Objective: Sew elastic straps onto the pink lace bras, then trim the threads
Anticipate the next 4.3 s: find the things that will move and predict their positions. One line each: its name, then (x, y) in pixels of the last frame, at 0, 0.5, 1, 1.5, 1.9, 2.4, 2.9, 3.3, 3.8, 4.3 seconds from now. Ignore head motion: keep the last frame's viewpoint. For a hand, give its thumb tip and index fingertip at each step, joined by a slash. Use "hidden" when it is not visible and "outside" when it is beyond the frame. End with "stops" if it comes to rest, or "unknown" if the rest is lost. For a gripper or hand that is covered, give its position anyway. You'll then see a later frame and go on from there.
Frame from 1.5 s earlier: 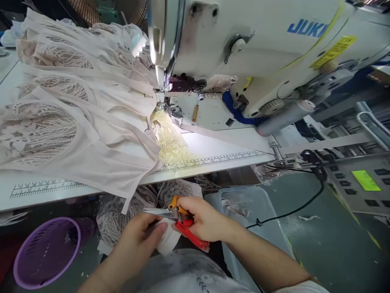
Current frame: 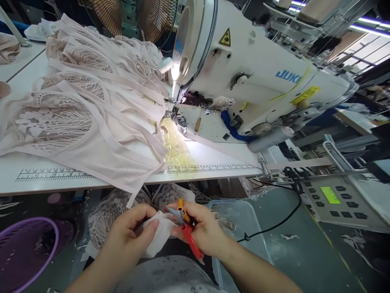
red and orange handled scissors: (186, 227) (199, 220) (197, 225) (200, 226) (200, 227) (199, 212) (192, 216) (194, 224) (194, 221) (193, 224)
pale pink lace bra: (160, 232) (171, 232) (174, 231) (172, 228) (171, 228) (169, 226) (163, 228) stops
left hand: (159, 219)/(158, 229) (173, 223)/(166, 232) (178, 222)/(171, 231) (173, 214)/(166, 225) (174, 215)/(166, 225) (171, 215)/(163, 225) (165, 216)/(160, 222) (165, 214)/(158, 217) (166, 212)/(160, 219) (162, 216)/(157, 218)
right hand: (168, 236)/(175, 224) (183, 239)/(192, 227) (210, 252)/(205, 232) (207, 262)/(212, 227) (198, 250)/(212, 226) (190, 230)/(205, 220) (189, 242)/(198, 216) (189, 253)/(202, 226) (190, 239)/(205, 224) (187, 252)/(200, 224)

